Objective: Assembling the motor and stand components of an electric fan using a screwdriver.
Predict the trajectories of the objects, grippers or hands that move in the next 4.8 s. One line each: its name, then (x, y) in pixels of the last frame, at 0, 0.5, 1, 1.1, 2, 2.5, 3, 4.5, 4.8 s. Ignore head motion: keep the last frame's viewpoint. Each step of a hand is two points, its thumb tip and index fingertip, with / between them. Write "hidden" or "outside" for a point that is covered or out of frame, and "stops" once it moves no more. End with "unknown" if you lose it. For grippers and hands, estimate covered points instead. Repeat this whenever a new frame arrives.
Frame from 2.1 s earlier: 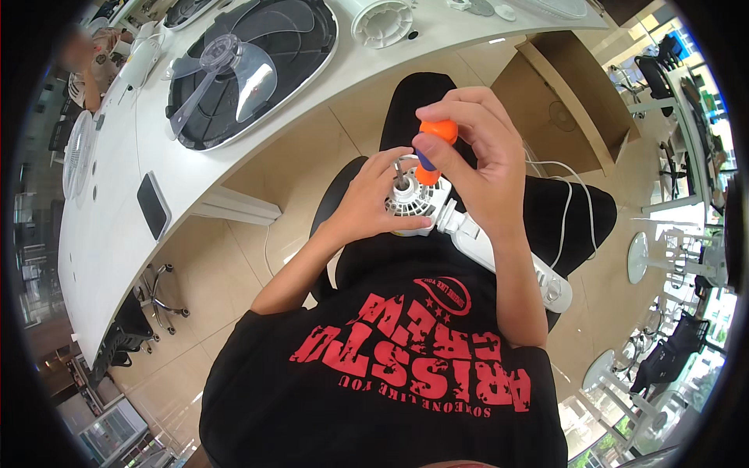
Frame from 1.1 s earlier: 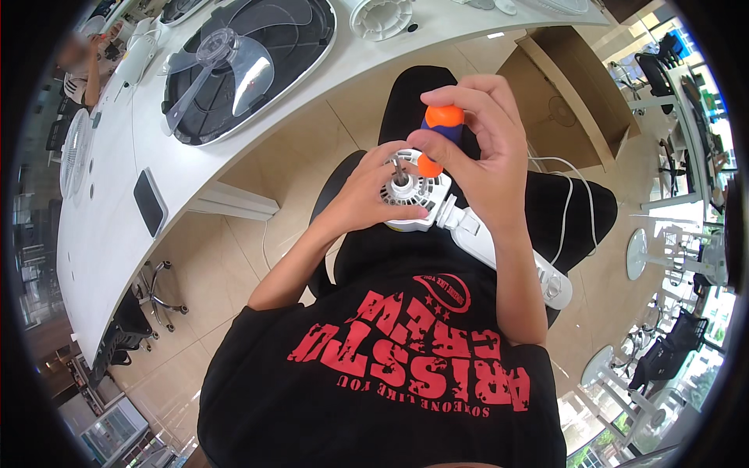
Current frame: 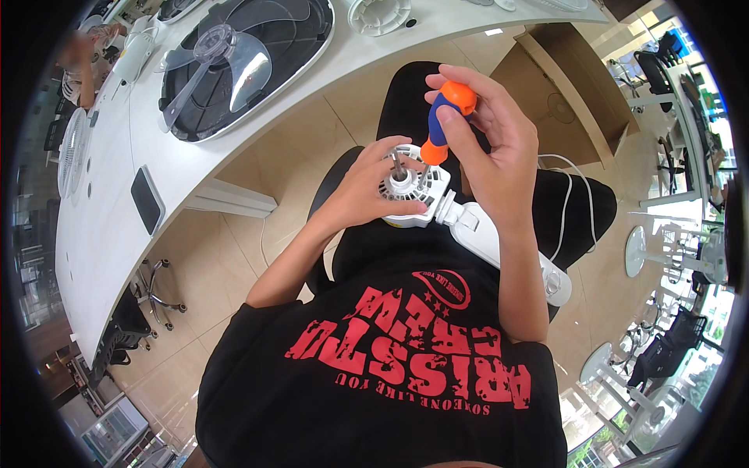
orange and blue screwdriver: (439, 133) (435, 138) (439, 136) (443, 135) (478, 138) (466, 155) (462, 155) (468, 118) (401, 112)
white fan motor with control column: (434, 198) (434, 198) (434, 198) (434, 198) (424, 203) (417, 206) (415, 205) (421, 209) (426, 206)
right hand: (440, 111)/(441, 73) (438, 116)/(439, 74) (444, 114)/(445, 74) (447, 115)/(449, 73) (499, 100)/(501, 65) (476, 119)/(465, 112) (471, 120)/(460, 112) (512, 89)/(505, 73) (421, 75)/(415, 49)

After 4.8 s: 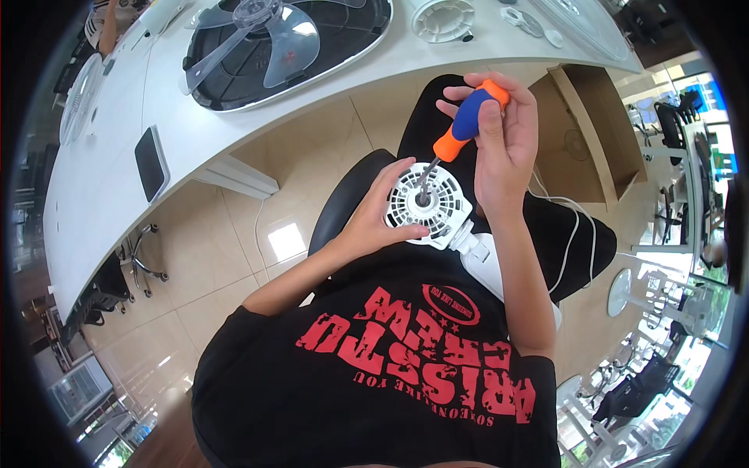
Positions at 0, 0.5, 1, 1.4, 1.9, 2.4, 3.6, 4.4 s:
orange and blue screwdriver: (460, 131) (437, 131) (402, 143) (405, 139) (417, 134) (411, 137) (392, 155) (414, 154)
white fan motor with control column: (446, 222) (455, 219) (456, 218) (455, 217) (450, 220) (456, 218) (422, 220) (446, 220)
right hand: (491, 101)/(487, 72) (453, 102)/(454, 73) (386, 123)/(392, 90) (403, 109)/(404, 82) (414, 97)/(408, 82) (418, 112)/(411, 86) (376, 126)/(375, 102) (409, 124)/(406, 104)

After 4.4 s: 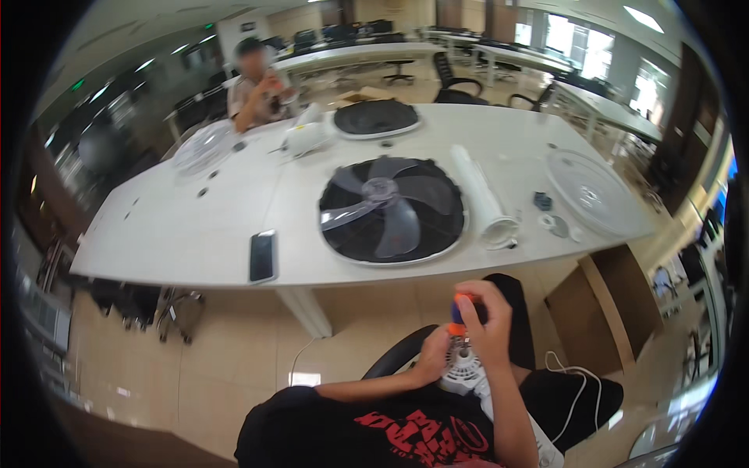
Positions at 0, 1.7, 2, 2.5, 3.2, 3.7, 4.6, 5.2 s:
orange and blue screwdriver: (458, 318) (458, 315) (459, 314) (457, 314) (457, 313) (461, 316) (458, 311) (466, 304)
left hand: (442, 331)/(460, 329) (448, 330)/(458, 332) (448, 331)/(458, 327) (449, 331)/(458, 333) (447, 333)/(457, 330) (443, 330)/(458, 327) (430, 325)/(454, 323) (430, 320)/(449, 325)
right hand: (458, 300)/(458, 289) (462, 295)/(459, 286) (464, 296)/(460, 288) (459, 294)/(458, 283) (465, 294)/(461, 285) (462, 298)/(463, 286) (457, 296)/(461, 278) (472, 285)/(474, 264)

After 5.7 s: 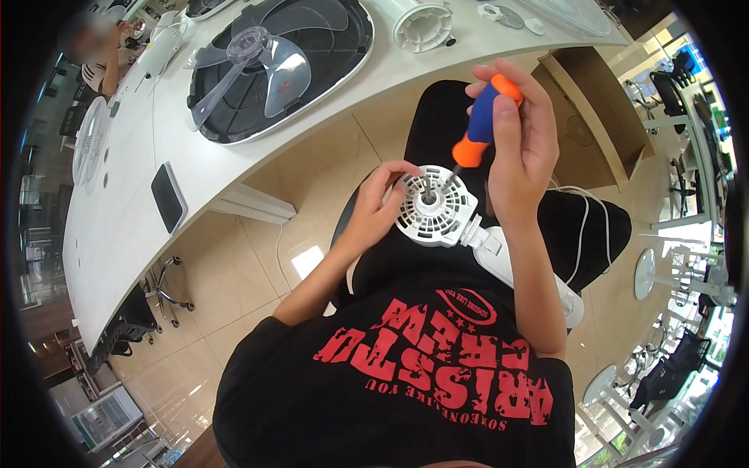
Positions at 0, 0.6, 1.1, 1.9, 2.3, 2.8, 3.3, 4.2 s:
orange and blue screwdriver: (477, 136) (426, 144) (419, 143) (502, 142) (504, 140) (500, 142) (516, 131) (450, 178)
white fan motor with control column: (456, 221) (456, 224) (456, 224) (437, 233) (437, 233) (437, 233) (447, 228) (473, 222)
small metal screw: hidden (410, 195) (410, 195) (437, 58) (444, 15) hidden hidden hidden
left hand: (396, 185)/(407, 166) (411, 216)/(411, 185) (410, 215)/(410, 186) (419, 101)/(423, 92) (443, 9)/(448, 5) outside (427, 250)/(405, 176) (452, 231)/(424, 166)
right hand: (497, 99)/(490, 65) (433, 120)/(430, 93) (422, 121)/(417, 95) (546, 130)/(540, 120) (545, 132)/(538, 126) (540, 130)/(532, 123) (563, 122)/(558, 113) (469, 180)/(485, 143)

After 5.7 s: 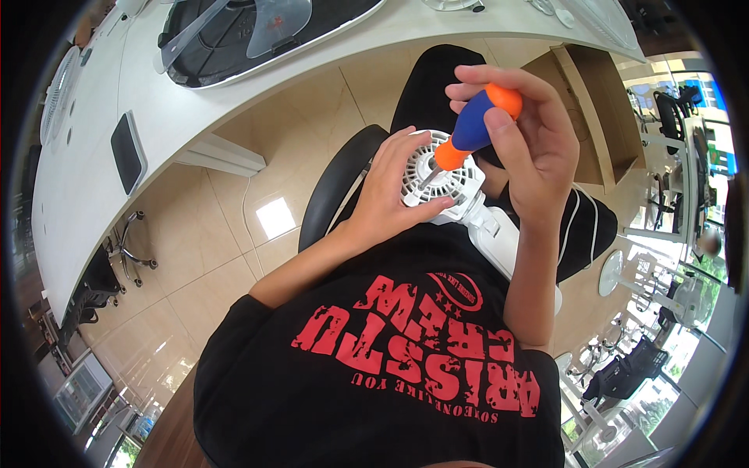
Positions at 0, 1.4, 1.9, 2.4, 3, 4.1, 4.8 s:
orange and blue screwdriver: (465, 138) (465, 150) (458, 164) (448, 169) (468, 151) (474, 142) (455, 139)
white fan motor with control column: (461, 195) (422, 205) (438, 191) (424, 194) (464, 195) (461, 198) (467, 199)
left hand: (447, 204)/(427, 137) (429, 192)/(419, 139) (437, 192)/(423, 136) (430, 196)/(417, 142) (447, 199)/(431, 138) stops
right hand: (475, 115)/(491, 70) (451, 120)/(440, 94) (466, 125)/(462, 115) (444, 145)/(449, 110) (510, 124)/(483, 94) (494, 115)/(489, 76) (506, 105)/(469, 74)

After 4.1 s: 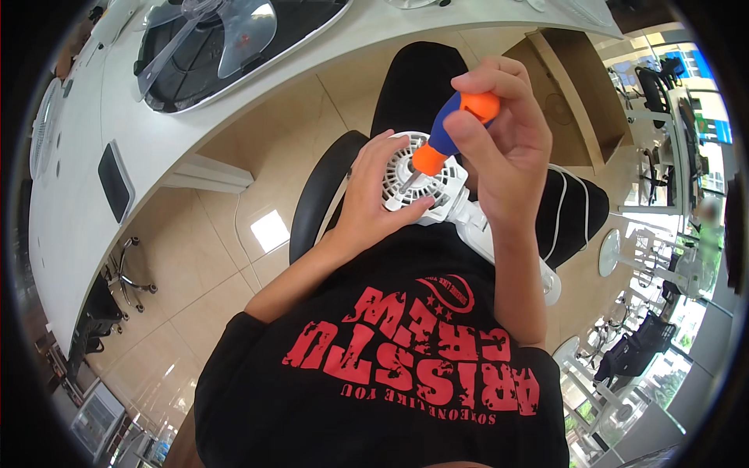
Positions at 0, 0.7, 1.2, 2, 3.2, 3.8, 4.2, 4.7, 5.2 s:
orange and blue screwdriver: (442, 140) (422, 140) (429, 131) (450, 125) (439, 135) (437, 142) (432, 147) stops
left hand: (426, 203)/(404, 141) (428, 203)/(406, 140) (428, 201)/(404, 138) (419, 202)/(403, 140) (421, 208)/(406, 150) (418, 204)/(409, 144) (420, 205)/(407, 152) (418, 203)/(411, 172) (420, 204)/(415, 171)
right hand: (461, 110)/(451, 71) (470, 98)/(430, 72) (462, 103)/(449, 63) (477, 98)/(477, 49) (456, 121)/(455, 70) (452, 131)/(455, 79) (438, 150)/(445, 100) (425, 167)/(435, 115) (422, 165)/(436, 112)

